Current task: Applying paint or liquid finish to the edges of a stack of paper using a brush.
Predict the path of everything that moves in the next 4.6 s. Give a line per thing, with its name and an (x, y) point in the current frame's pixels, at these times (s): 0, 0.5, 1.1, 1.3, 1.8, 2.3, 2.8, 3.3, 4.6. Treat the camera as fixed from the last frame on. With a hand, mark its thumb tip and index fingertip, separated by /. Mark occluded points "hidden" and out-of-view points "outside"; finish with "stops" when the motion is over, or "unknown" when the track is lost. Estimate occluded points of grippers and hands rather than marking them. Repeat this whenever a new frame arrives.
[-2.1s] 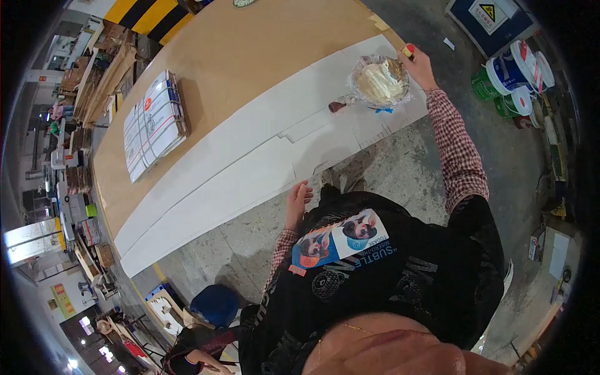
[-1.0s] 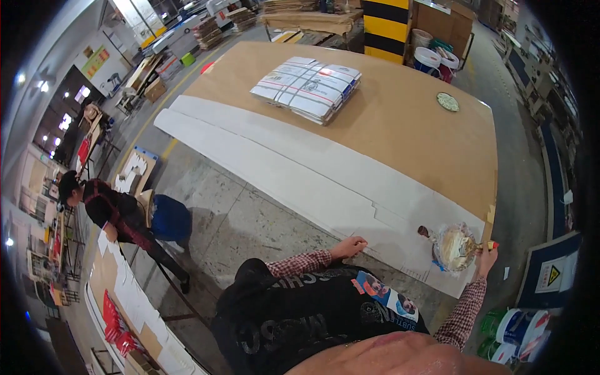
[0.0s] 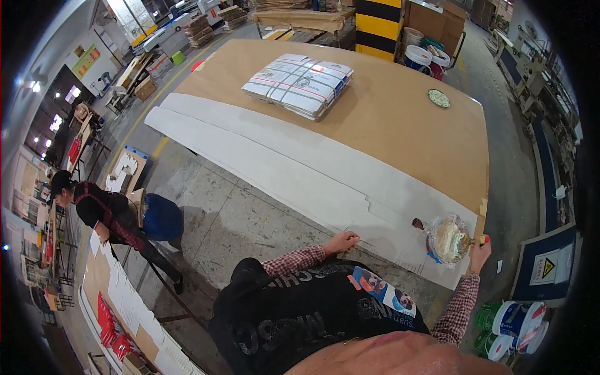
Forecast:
paintbrush with red-tipped yellow handle: (474, 241) (475, 240) (482, 248) (484, 256) (451, 296) (392, 310) (407, 290) (404, 286) (406, 282)
left hand: (358, 238)/(358, 240) (356, 242)/(356, 244) (352, 241)/(348, 237) (360, 256)/(366, 236) (379, 252)/(394, 244) (378, 257)/(400, 245) (378, 245)/(400, 238) (384, 240)/(398, 236) (386, 242)/(396, 240)
right hand: (479, 235)/(480, 237) (481, 233)/(482, 234) (489, 243)/(488, 244) (496, 264)/(493, 262) (452, 318)/(453, 310) (396, 331)/(389, 326) (410, 303)/(407, 300) (409, 294)/(405, 290) (411, 287)/(408, 285)

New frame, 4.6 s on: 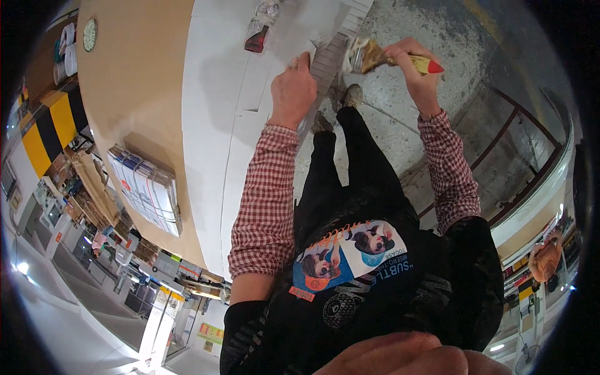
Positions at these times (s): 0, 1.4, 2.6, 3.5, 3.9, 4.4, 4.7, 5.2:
paintbrush with red-tipped yellow handle: (384, 58) (402, 31) (411, 11) (398, 69) (389, 68) (380, 77) (386, 70) (380, 77)
left hand: (308, 76)/(305, 56) (309, 79)/(306, 59) (310, 81)/(306, 59) (306, 129)/(273, 105) (293, 127)/(279, 108) (295, 126)/(283, 104) unknown
right hand: (396, 51)/(391, 54) (419, 19)/(412, 24) (432, 2)/(423, 4) (415, 60)/(407, 65) (400, 62)/(397, 67) (391, 71)/(386, 77) (398, 64)/(393, 69) (392, 73)/(386, 75)

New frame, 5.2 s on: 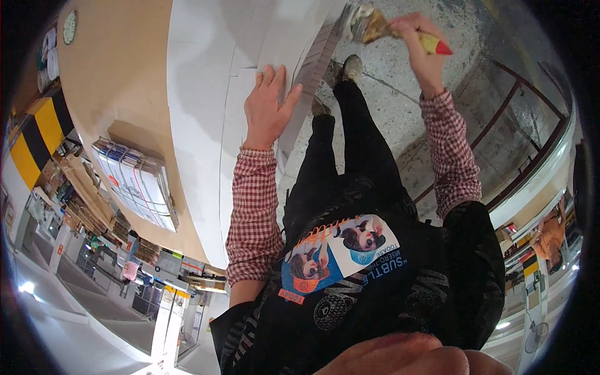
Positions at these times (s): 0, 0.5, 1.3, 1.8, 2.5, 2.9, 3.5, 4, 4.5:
paintbrush with red-tipped yellow handle: (389, 29) (374, 62) (377, 77) (366, 78) (370, 111) (361, 100) (348, 111) (351, 134) (340, 126)
right hand: (402, 24)/(395, 28) (380, 56)/(378, 58) (390, 73)/(388, 78) (374, 75)/(372, 77) (381, 109)/(378, 111) (371, 100)/(368, 100) (354, 111)/(354, 112) (358, 134)/(358, 134) (345, 127)/(345, 127)

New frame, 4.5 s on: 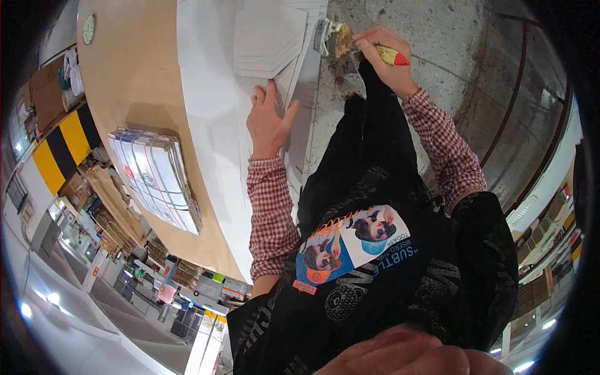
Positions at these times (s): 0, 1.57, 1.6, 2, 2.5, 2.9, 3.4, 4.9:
paintbrush with red-tipped yellow handle: (356, 43) (348, 70) (347, 68) (358, 98) (345, 91) (341, 100) (351, 133) (338, 150)
left hand: (295, 103)/(268, 80) (287, 124)/(261, 103) (288, 124)/(262, 103) (310, 125)/(272, 109) (287, 152)/(263, 128) (288, 151)/(265, 128) (303, 156)/(269, 145) (287, 177)/(261, 158)
right hand: (361, 42)/(362, 44) (352, 74)/(351, 73) (352, 71)/(351, 71) (365, 98)/(366, 99) (348, 91)/(348, 93) (348, 100)/(348, 101) (357, 131)/(358, 131) (341, 151)/(341, 149)

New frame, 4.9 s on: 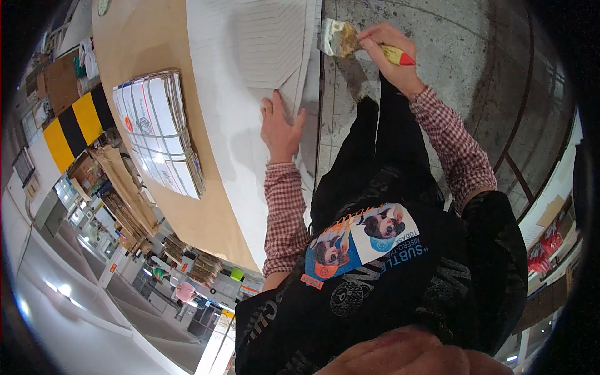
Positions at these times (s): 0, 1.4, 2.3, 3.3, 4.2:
paintbrush with red-tipped yellow handle: (361, 43) (353, 68) (367, 109) (347, 124) (343, 133)
left hand: (305, 112)/(273, 92) (298, 135)/(270, 118) (323, 135)/(283, 126) (303, 150)/(279, 130) (300, 167)/(276, 147)
right hand: (365, 42)/(365, 42) (358, 69)/(358, 70) (375, 109)/(374, 109) (360, 124)/(357, 125) (344, 131)/(345, 130)

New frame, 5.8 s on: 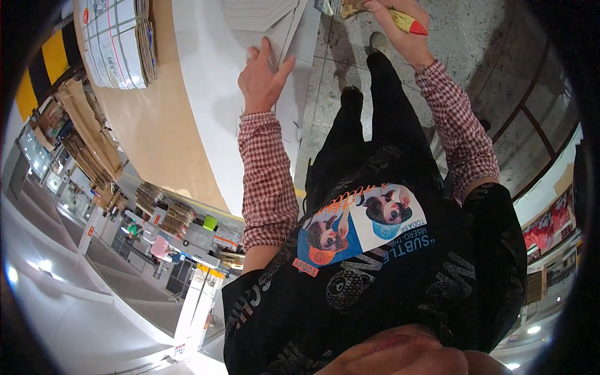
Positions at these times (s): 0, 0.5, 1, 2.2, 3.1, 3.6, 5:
paintbrush with red-tipped yellow handle: (367, 8) (369, 31) (353, 29) (345, 56) (353, 78) (338, 73) (352, 103)
left hand: (294, 58)/(262, 39) (314, 83)/(266, 65) (285, 90)/(260, 65) (284, 98)/(261, 73) (302, 105)/(261, 91) (281, 110)/(260, 89) (286, 122)/(261, 105)
right hand: (388, 8)/(383, 9) (376, 31)/(374, 31) (352, 27)/(354, 28) (357, 47)/(355, 48) (357, 77)/(359, 77) (339, 72)/(342, 73) (369, 103)/(360, 101)

